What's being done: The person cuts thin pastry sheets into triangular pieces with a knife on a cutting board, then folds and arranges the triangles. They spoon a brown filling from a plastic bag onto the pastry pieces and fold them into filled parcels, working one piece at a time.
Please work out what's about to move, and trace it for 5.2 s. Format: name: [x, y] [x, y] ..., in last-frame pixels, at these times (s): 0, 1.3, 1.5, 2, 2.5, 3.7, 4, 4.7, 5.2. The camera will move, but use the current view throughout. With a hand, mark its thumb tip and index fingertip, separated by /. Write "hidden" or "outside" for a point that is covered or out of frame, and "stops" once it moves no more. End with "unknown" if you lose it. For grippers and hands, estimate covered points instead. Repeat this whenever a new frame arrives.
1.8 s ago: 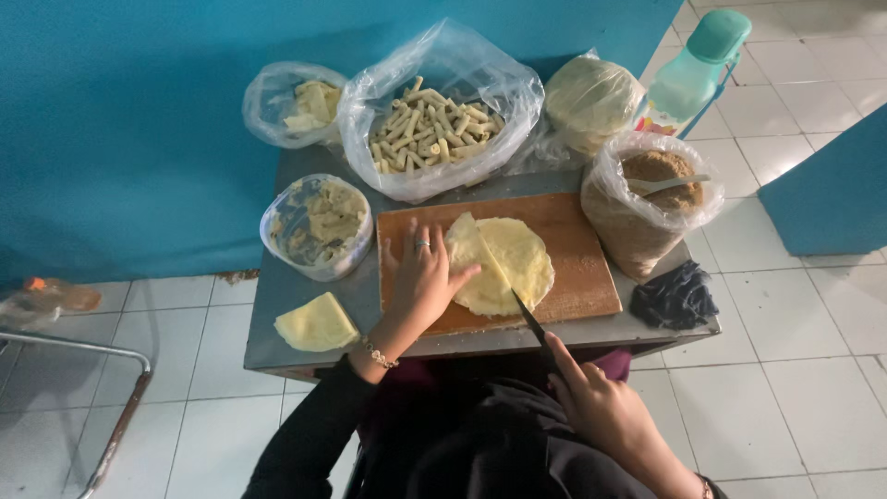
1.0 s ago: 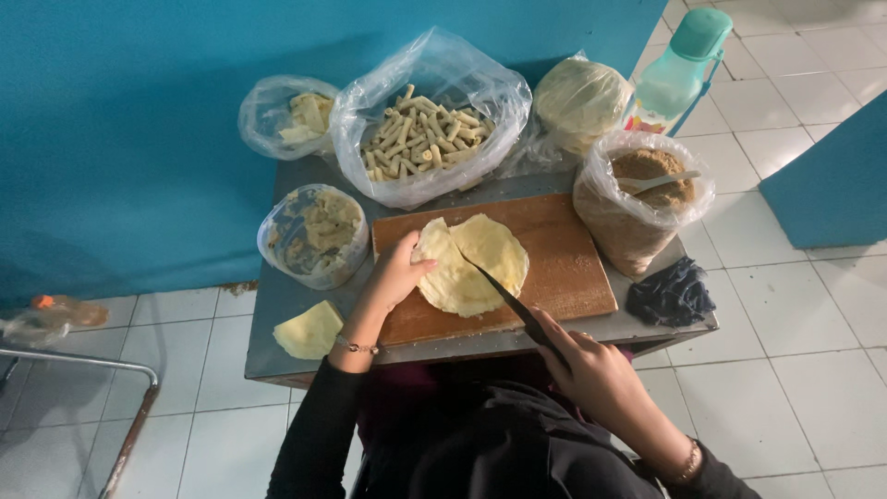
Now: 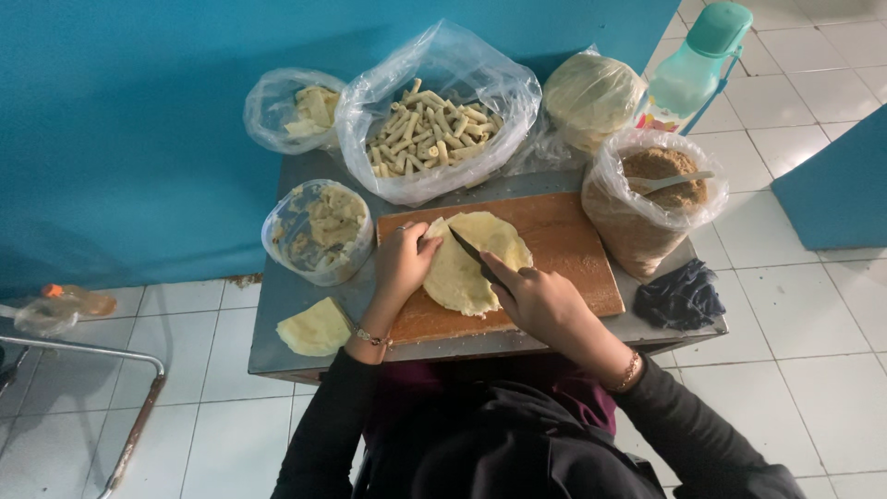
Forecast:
black-handled knife: [480, 261] [507, 301] [485, 304] [487, 307] [486, 311] [487, 308] [518, 338] [485, 307] [497, 316]
stack of yellow pastry sheets: [474, 262] [460, 282] [460, 282] [461, 284] stops
left hand: [443, 239]/[430, 233] [441, 285]/[418, 246] [432, 282]/[445, 246] [432, 304]/[465, 269] [424, 316]/[453, 260] [438, 313]/[478, 270] [436, 314]/[473, 273] [444, 308]/[477, 277] [449, 311]/[477, 274]
right hand: [494, 289]/[486, 250] [535, 347]/[528, 295] [515, 350]/[502, 303] [515, 354]/[501, 304] [515, 361]/[501, 316] [521, 361]/[507, 323] [562, 400]/[542, 344] [520, 354]/[505, 307] [534, 371]/[519, 323]

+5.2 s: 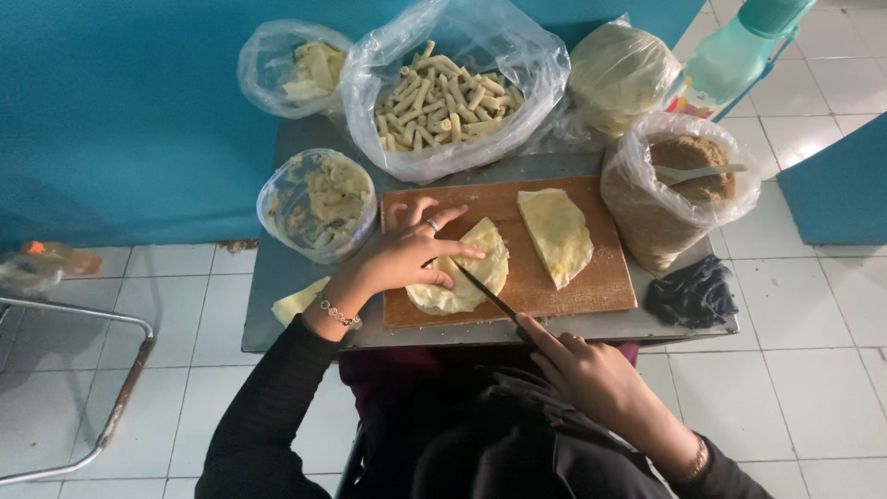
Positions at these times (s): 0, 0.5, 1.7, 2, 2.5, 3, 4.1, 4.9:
black-handled knife: [499, 302] [496, 301] [678, 237] [691, 249] [609, 299] [596, 296] [605, 308] [525, 175]
stack of yellow pastry sheets: [462, 273] [452, 286] [429, 264] stops
cut stack of pastry sheets: [556, 236] [556, 236] [577, 227] [567, 272] [563, 272] [561, 273] [560, 282] [557, 295]
left hand: [450, 293]/[481, 257] [446, 284]/[430, 258] [569, 194]/[568, 187] [608, 234]/[627, 228] [541, 281]/[591, 243] [539, 288]/[580, 252] [556, 270]/[536, 239] [554, 301]/[552, 273]
right hand: [533, 359]/[521, 310] [531, 358]/[521, 308] [681, 298]/[704, 249] [697, 317]/[723, 264] [616, 347]/[618, 298] [612, 351]/[606, 301] [616, 363]/[609, 308] [538, 188]/[517, 158]

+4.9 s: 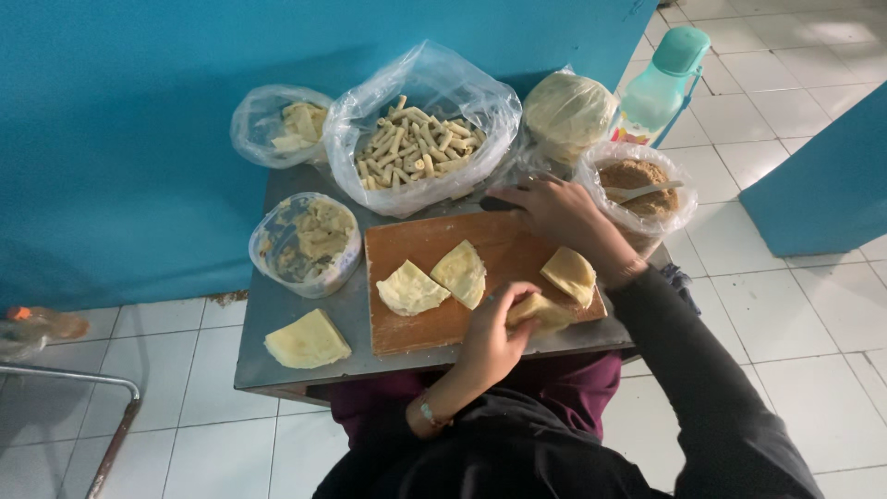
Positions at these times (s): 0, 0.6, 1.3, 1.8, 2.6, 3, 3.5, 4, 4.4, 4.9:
stack of yellow pastry sheets: [410, 290] [410, 290] [410, 290] [410, 290] [419, 288] [420, 290] [407, 301] [295, 332] [299, 337] [319, 318]
cut stack of pastry sheets: [538, 312] [407, 291] [483, 309] [511, 334] [477, 278] [500, 290] hidden hidden hidden hidden
quarter stack of pastry sheets: [462, 272] [462, 272] [462, 272] [462, 272] [468, 288] [483, 293] hidden hidden hidden hidden
quarter stack of pastry sheets: [570, 274] [568, 280] [491, 307] hidden hidden hidden hidden hidden hidden hidden
left hand: [537, 319]/[531, 292] [408, 288]/[399, 276] [465, 305]/[464, 284] [499, 342]/[499, 303] [426, 298]/[398, 280] [427, 291]/[409, 282] [399, 308]/[394, 297] [267, 316]/[283, 305] [306, 326]/[294, 322] [314, 304]/[320, 311]
right hand: [511, 216]/[490, 190] [576, 275]/[533, 245] [488, 302]/[489, 269] [525, 349]/[512, 291] [486, 272]/[460, 258] [513, 289]/[486, 267] [433, 299]/[429, 277] [320, 327]/[333, 314] [322, 349]/[339, 294] [341, 318]/[347, 277]

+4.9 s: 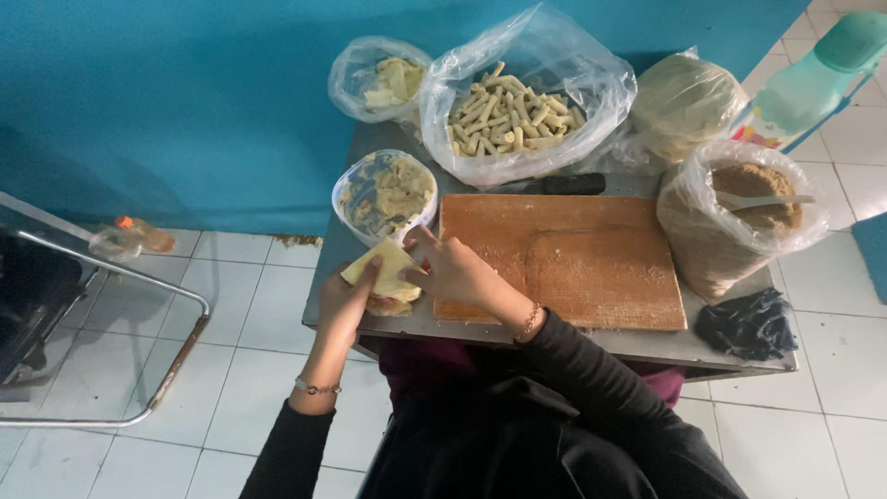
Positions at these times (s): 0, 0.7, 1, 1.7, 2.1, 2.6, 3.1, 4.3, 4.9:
stack of yellow pastry sheets: [384, 272] [373, 276] [368, 283] [385, 274] stops
thin bundle of pastry triangles: hidden hidden hidden hidden [377, 264] [429, 225] [532, 267] [540, 282] [532, 286]
left hand: [375, 258]/[379, 266] [368, 254]/[352, 266] [362, 270]/[354, 278] [374, 261]/[362, 272] [345, 262]/[336, 262] [429, 267]/[440, 264] [500, 288]/[527, 291] [525, 322]/[535, 288] [495, 309]/[493, 312]
right hand: [399, 276]/[410, 238] [382, 273]/[398, 244] [380, 291]/[402, 254] [400, 277]/[410, 253] [390, 283]/[387, 271] [452, 252]/[451, 238] [532, 297]/[541, 271] [550, 324]/[551, 307] [543, 326]/[543, 316]

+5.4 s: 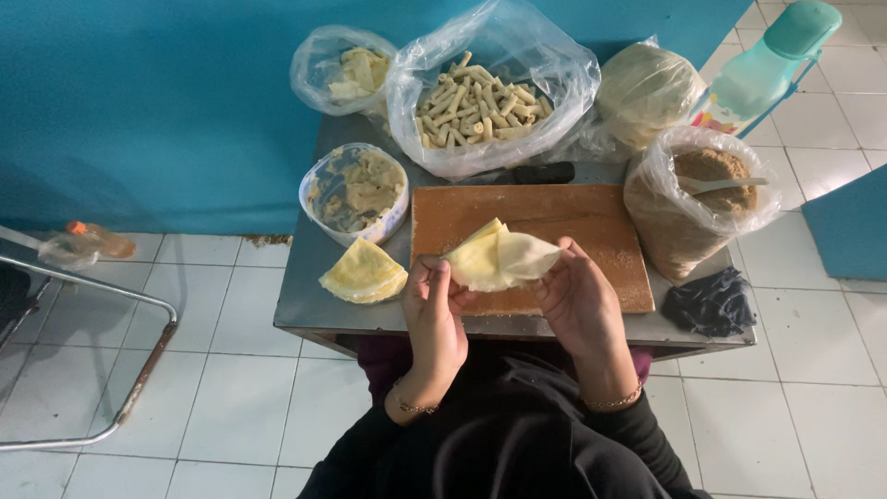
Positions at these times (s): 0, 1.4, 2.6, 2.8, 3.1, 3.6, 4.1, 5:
thin bundle of pastry triangles: [481, 259] [527, 267] [498, 273] [491, 269] [479, 266] [474, 267] [471, 264] [509, 278]
single pastry triangle: [528, 256] [616, 237] [616, 237] [616, 237] [616, 237] [616, 237] [597, 266] [611, 254]
single pastry triangle: hidden hidden [574, 246] [636, 234] [551, 247] stops
left hand: [442, 262]/[448, 269] [506, 300]/[508, 284] [473, 289]/[464, 294] [463, 285]/[454, 290] [455, 280]/[441, 288] [450, 283]/[440, 281] [446, 280]/[434, 283] [489, 291]/[475, 303]
right hand: [581, 253]/[560, 245] [522, 294]/[529, 274] [611, 262]/[601, 254] [661, 256]/[649, 249] [542, 281]/[538, 275] [565, 283]/[564, 267] [627, 292]/[630, 269] [554, 303]/[557, 291]

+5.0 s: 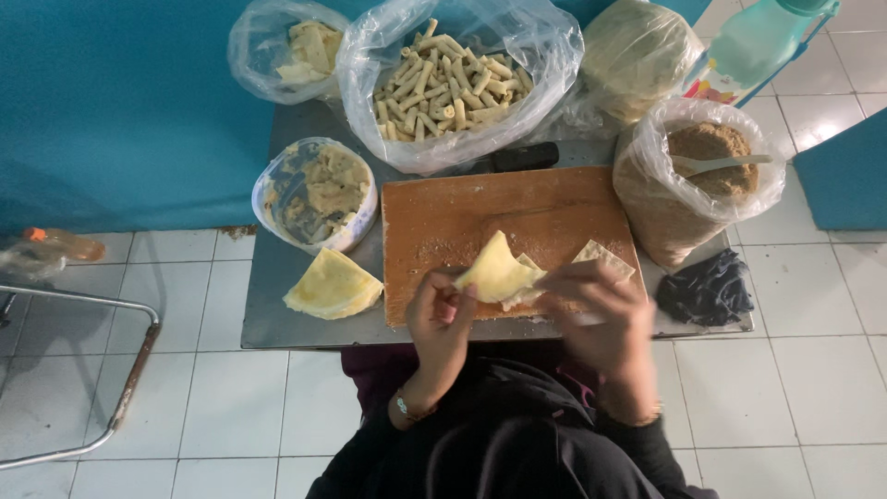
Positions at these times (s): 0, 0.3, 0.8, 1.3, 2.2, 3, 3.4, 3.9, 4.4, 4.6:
thin bundle of pastry triangles: [495, 272] [505, 268] [508, 272] [513, 279] [512, 275] [494, 281] [483, 274] [400, 264] [408, 269] [433, 274]
single pastry triangle: hidden hidden hidden hidden hidden [534, 274] [543, 260] [580, 237] [446, 292] [469, 287]
left hand: [475, 287]/[460, 300] [483, 298]/[491, 283] [508, 314]/[499, 299] [514, 322]/[506, 314] [505, 309]/[498, 304] [468, 292]/[469, 291] [446, 288]/[449, 283] [353, 282]/[356, 276] [367, 277]/[364, 275] [401, 288]/[399, 287]
right hand: [542, 299]/[545, 286] [501, 303]/[508, 285] [510, 319]/[521, 303] [514, 323]/[524, 312] [535, 294]/[535, 290] [549, 268]/[546, 274] [580, 253]/[573, 262] [570, 244]/[571, 235] [429, 304]/[449, 290] [475, 293]/[484, 271]

